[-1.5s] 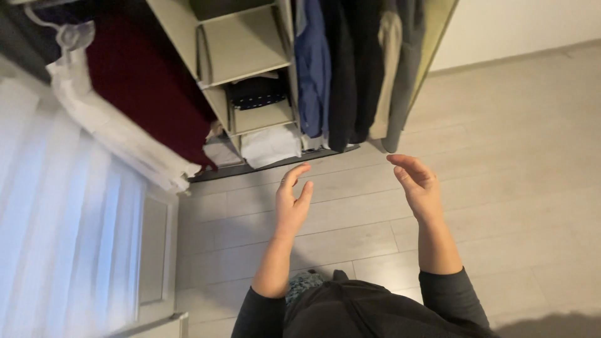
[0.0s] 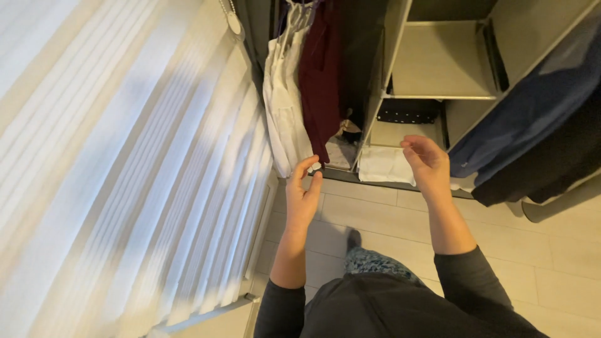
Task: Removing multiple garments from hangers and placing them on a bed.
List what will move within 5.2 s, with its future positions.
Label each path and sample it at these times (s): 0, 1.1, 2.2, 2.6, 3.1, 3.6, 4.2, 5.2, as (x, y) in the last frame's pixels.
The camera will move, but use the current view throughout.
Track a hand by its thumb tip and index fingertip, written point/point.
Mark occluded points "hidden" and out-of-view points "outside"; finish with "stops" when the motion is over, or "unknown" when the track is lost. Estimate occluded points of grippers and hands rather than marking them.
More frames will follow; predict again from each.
burgundy garment: (321, 80) (322, 93) (336, 77) (330, 76) (356, 92) (374, 142) (413, 199) outside
purple wire hanger: hidden (319, 29) (343, 23) (343, 24) (368, 33) (383, 91) (472, 184) outside
left hand: (318, 172)/(317, 158) (287, 74)/(288, 64) (292, 48)/(295, 40) (291, 44)/(295, 37) (326, 51)/(326, 47) (356, 84)/(347, 67) (420, 133)/(418, 132) outside
right hand: (406, 149)/(405, 140) (314, 43)/(316, 40) (337, 34)/(338, 33) (337, 37)/(339, 40) (367, 54)/(369, 55) (393, 110)/(386, 109) (475, 188)/(467, 195) outside

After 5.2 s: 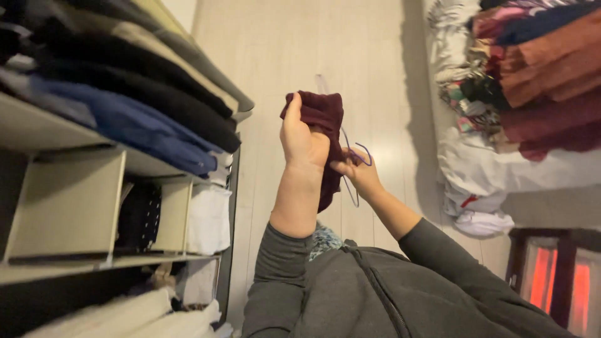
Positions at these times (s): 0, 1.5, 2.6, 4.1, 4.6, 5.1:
burgundy garment: (324, 127) (551, 15) (584, 52) (584, 52) (584, 52) hidden
purple wire hanger: (349, 160) outside outside hidden hidden hidden
left hand: (297, 93)/(301, 99) outside outside (371, 5)/outside (308, 62)/(306, 57) (300, 99)/(296, 94)
right hand: (329, 163)/(335, 151) outside outside outside (351, 3)/outside (307, 35)/(299, 34)

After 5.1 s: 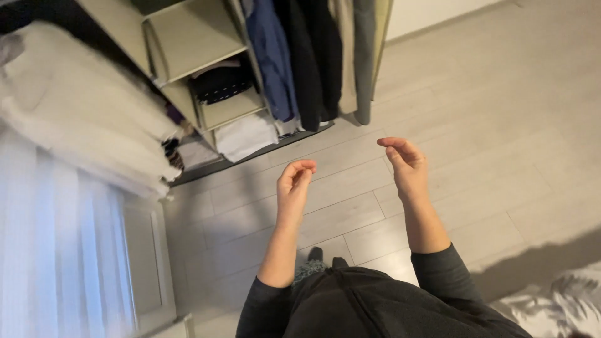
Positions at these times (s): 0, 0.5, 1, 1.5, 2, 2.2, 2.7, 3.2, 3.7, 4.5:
white sheer blouse: (99, 103) (99, 103) (99, 103) (99, 103) (99, 103) (99, 103) (99, 103) (109, 111) (139, 127) (113, 133)
purple wire hanger: hidden hidden hidden hidden hidden hidden (22, 40) (42, 42) (93, 84) (82, 75)
left hand: (309, 170)/(313, 165) (240, 194)/(240, 187) (144, 209)/(142, 201) (78, 220)/(80, 213) (55, 173)/(52, 165) (38, 137)/(30, 128) (58, 93)/(42, 91) (30, 57)/(41, 60) (86, 87)/(94, 87) (42, 105)/(51, 94)
right hand: (386, 148)/(382, 139) (319, 151)/(313, 143) (226, 155)/(217, 148) (159, 162)/(148, 157) (127, 124)/(117, 118) (114, 99)/(102, 93) (111, 74)/(103, 70) (110, 68)/(101, 61) (108, 84)/(109, 82) (78, 80)/(86, 64)

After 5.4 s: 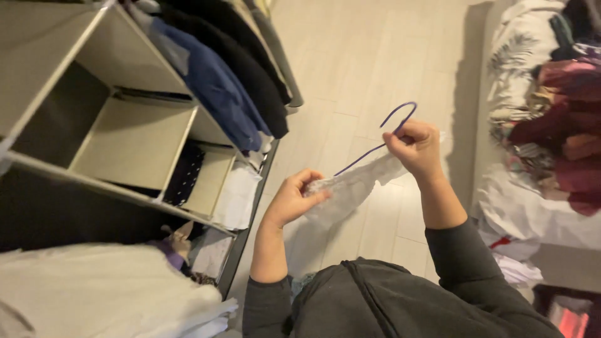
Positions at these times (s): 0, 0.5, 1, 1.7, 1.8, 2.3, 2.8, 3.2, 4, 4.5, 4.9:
white sheer blouse: (352, 188) (429, 182) (438, 172) (489, 112) (500, 108) (534, 125) outside outside outside stops
purple wire hanger: (390, 143) (548, 124) outside (561, 107) (569, 95) outside outside outside outside outside outside
left hand: (330, 197)/(325, 182) (394, 143)/(390, 136) (487, 119)/(485, 112) (568, 22)/(566, 12) (573, 18)/(570, 9) outside outside outside outside outside outside
right hand: (385, 133)/(395, 145) (564, 122)/(543, 141) outside (530, 112)/(538, 105) (551, 108)/(551, 109) outside outside outside outside outside outside

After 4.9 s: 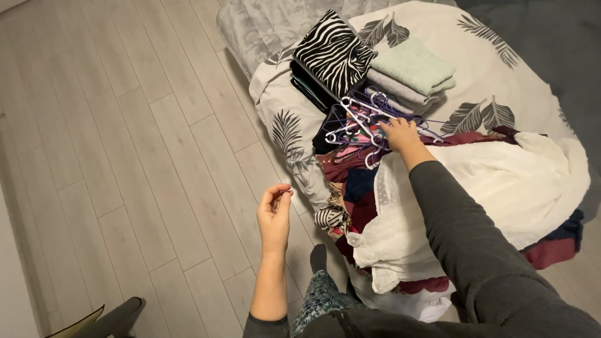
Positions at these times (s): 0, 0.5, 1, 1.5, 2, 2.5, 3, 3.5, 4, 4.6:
left hand: (288, 193)/(287, 186) (301, 205)/(300, 196) (264, 320)/(255, 306) outside outside outside outside outside outside outside
right hand: (387, 135)/(380, 123) (370, 170)/(360, 155) (350, 241)/(342, 223) (310, 305)/(300, 289) outside outside outside outside outside outside

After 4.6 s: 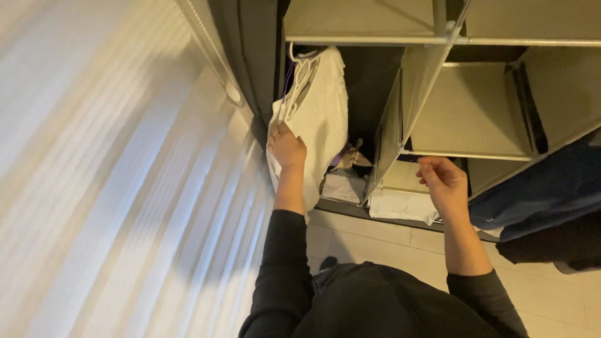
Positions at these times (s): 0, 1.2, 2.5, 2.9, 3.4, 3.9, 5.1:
white top with black label: (321, 117) (346, 157) (389, 178) (420, 229) (482, 297) outside outside
white plastic hanger: (302, 73) (357, 79) (398, 110) (446, 168) (571, 299) outside hidden
left hand: (297, 139)/(283, 125) (352, 148)/(349, 136) (373, 115)/(355, 88) (394, 149)/(392, 123) (455, 218)/(468, 221) (523, 292)/(537, 307) outside
right hand: (422, 166)/(420, 160) (348, 112)/(354, 113) (422, 159)/(423, 150) (479, 211)/(478, 204) outside outside outside

